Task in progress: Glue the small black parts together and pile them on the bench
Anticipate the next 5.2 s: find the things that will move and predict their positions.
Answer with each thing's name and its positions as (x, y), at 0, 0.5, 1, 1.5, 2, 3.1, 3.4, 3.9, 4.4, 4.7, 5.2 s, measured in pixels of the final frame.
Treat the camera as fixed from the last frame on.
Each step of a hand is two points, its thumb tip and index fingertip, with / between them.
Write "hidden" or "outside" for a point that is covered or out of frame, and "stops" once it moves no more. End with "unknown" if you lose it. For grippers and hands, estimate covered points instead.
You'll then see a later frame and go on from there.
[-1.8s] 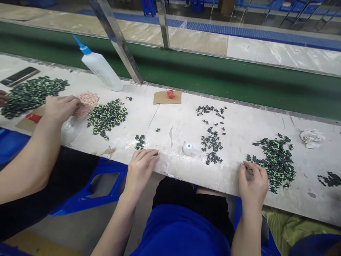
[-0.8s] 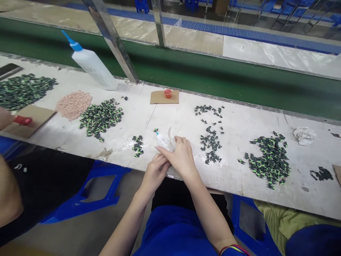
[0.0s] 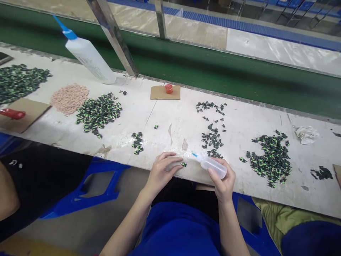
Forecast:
small glue bottle with blue tip: (212, 166) (208, 171) (206, 170) (207, 170) (206, 170) (189, 144) stops
small black and green part: (184, 164) (185, 164) (185, 164) (185, 164) (185, 163) (183, 164) (191, 166) (202, 165) (204, 166) (204, 168) (207, 173)
tiny black piece: hidden hidden hidden hidden hidden hidden (221, 159) (212, 162) (206, 166) (205, 168) hidden
left hand: (182, 165)/(183, 160) (183, 164)/(183, 160) (184, 163)/(184, 161) (183, 164)/(183, 161) (183, 165)/(184, 161) (180, 164)/(182, 164) (188, 167)/(189, 165) (199, 166)/(202, 163) (201, 168)/(205, 166) (202, 169)/(206, 169) (205, 175)/(210, 174)
right hand: (208, 167)/(209, 162) (205, 168)/(205, 171) (203, 167)/(204, 171) (205, 167)/(205, 173) (205, 166)/(207, 178) (211, 156)/(216, 147) (221, 157)/(221, 160) (213, 165)/(210, 161) (209, 169)/(206, 156) (208, 172)/(204, 159) (208, 176)/(206, 168)

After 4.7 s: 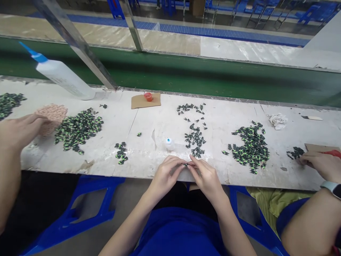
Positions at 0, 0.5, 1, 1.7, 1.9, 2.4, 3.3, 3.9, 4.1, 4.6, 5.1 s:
small glue bottle with blue tip: (169, 144) (169, 144) (169, 144) (169, 144) (169, 144) (170, 143) (189, 164) (185, 162) stops
small black and green part: (186, 164) (189, 168) (191, 171) (207, 160) hidden hidden hidden hidden hidden hidden hidden
small black and green part: (139, 134) (139, 134) (139, 134) (139, 134) (139, 134) (143, 136) (168, 163) stops
left hand: (184, 165)/(189, 165) (187, 170)/(192, 168) (186, 169)/(192, 170) (174, 171)/(180, 158) (137, 142)/(141, 139) (142, 135)/(144, 137) (166, 162)/(168, 157) (168, 163)/(168, 159) stops
right hand: (190, 167)/(185, 155) (190, 171)/(188, 164) (191, 171)/(190, 173) (209, 162)/(208, 164) (227, 153)/(227, 153) (164, 148)/(171, 137) (188, 164)/(190, 164) (184, 161)/(188, 168) (184, 160)/(189, 169) stops

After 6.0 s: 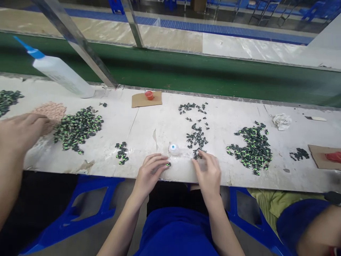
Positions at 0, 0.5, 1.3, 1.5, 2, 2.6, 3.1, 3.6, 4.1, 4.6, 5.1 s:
small glue bottle with blue tip: (174, 149) (174, 149) (174, 149) (174, 149) (174, 149) (174, 149) (174, 149) (174, 149) (191, 151) (207, 158) (195, 162)
small black and green part: (169, 164) (177, 166) (185, 169) (185, 169) (188, 175) (191, 171) (220, 154) hidden hidden hidden hidden
small black and green part: hidden hidden hidden hidden hidden hidden hidden hidden (169, 148) (171, 155) (173, 161)
small bunch of black and green parts: (122, 153) (122, 153) (122, 153) (122, 153) (122, 153) (122, 153) (122, 153) (129, 150) (140, 155) (145, 157) (145, 157)
left hand: (166, 165)/(169, 165) (175, 168)/(177, 166) (184, 170)/(187, 168) (186, 171)/(188, 168) (187, 175)/(189, 175) (183, 169)/(190, 172) (167, 164)/(166, 161) (134, 145)/(135, 143) (169, 151)/(166, 146) (173, 155)/(177, 158) (172, 162)/(174, 158)
right hand: (193, 158)/(196, 151) (203, 157)/(198, 157) (188, 169)/(186, 169) (189, 172)/(189, 167) (190, 176)/(192, 173) (191, 172)/(195, 163) (221, 157)/(222, 156) (172, 158)/(183, 142) (184, 157)/(192, 153) (206, 158)/(205, 159) (191, 162)/(193, 161)

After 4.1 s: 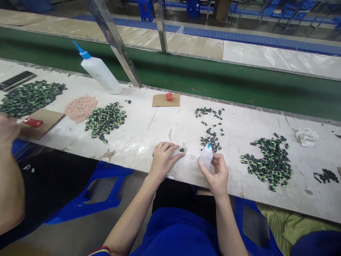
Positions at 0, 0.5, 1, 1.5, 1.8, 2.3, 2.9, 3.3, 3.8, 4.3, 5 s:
small glue bottle with blue tip: (206, 156) (222, 165) (208, 168) (205, 167) (205, 167) (205, 168) (211, 168) (193, 152) stops
small black and green part: (182, 150) (184, 157) (185, 164) (186, 164) (186, 165) (186, 164) (186, 164) (184, 164) (187, 170) (199, 170) (203, 173)
left hand: (183, 153)/(180, 148) (186, 158)/(189, 161) (184, 164)/(186, 160) (185, 164)/(186, 160) (186, 164)/(185, 161) (186, 164)/(185, 161) (185, 165)/(185, 162) (183, 164)/(184, 164) (185, 171)/(187, 169) (196, 172)/(199, 168) (201, 175)/(205, 171)
right hand: (198, 161)/(206, 158) (221, 165)/(218, 166) (205, 168)/(206, 166) (202, 166)/(203, 165) (202, 165)/(203, 166) (202, 166)/(203, 167) (208, 166)/(209, 165) (186, 155)/(196, 151) (220, 159)/(217, 156) (204, 171)/(201, 171) (206, 177)/(205, 176)

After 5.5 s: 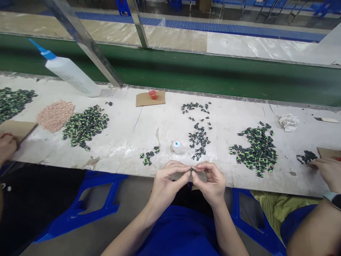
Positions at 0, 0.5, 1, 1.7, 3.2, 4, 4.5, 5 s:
small glue bottle with blue tip: (177, 147) (177, 147) (177, 147) (201, 163) (198, 165) (183, 147) (176, 147) (176, 147)
small black and green part: (192, 169) (203, 162) hidden hidden hidden hidden hidden hidden
small black and green part: hidden hidden hidden (176, 164) (179, 163) (178, 165) (180, 167) (188, 164)
left hand: (190, 172)/(192, 170) (188, 172)/(189, 157) (153, 148)/(162, 147) (174, 164)/(180, 159) (175, 162)/(178, 162) (176, 166)/(179, 162) (177, 166)/(181, 166) (185, 167)/(187, 164)
right hand: (193, 172)/(196, 170) (206, 165)/(205, 163) (182, 156)/(189, 144) (198, 165)/(200, 160) (196, 164)/(197, 169) (177, 151)/(187, 145) (206, 152)/(202, 151) (194, 163)/(192, 164)

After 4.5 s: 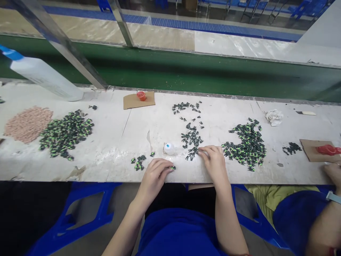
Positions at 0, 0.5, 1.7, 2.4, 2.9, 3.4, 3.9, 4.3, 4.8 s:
small glue bottle with blue tip: (169, 149) (169, 149) (169, 149) (169, 149) (169, 149) (186, 153) (189, 162) (185, 161) (184, 161)
small black and green part: (174, 168) (182, 165) (187, 173) (192, 170) hidden hidden hidden hidden hidden
small black and green part: (152, 154) (152, 154) (152, 154) (152, 154) (152, 153) (160, 156) (165, 162) stops
left hand: (171, 168)/(175, 167) (179, 167)/(181, 164) (182, 172)/(187, 172) (185, 174)/(189, 164) (152, 153)/(156, 151) (164, 156)/(159, 156) (165, 163)/(166, 151) stops
right hand: (199, 151)/(196, 150) (188, 163)/(186, 164) (189, 175)/(186, 175) (195, 170)/(195, 174) (181, 157)/(188, 142) (180, 159)/(184, 153) (186, 160)/(187, 164) (182, 160)/(184, 165) (182, 158)/(185, 167)

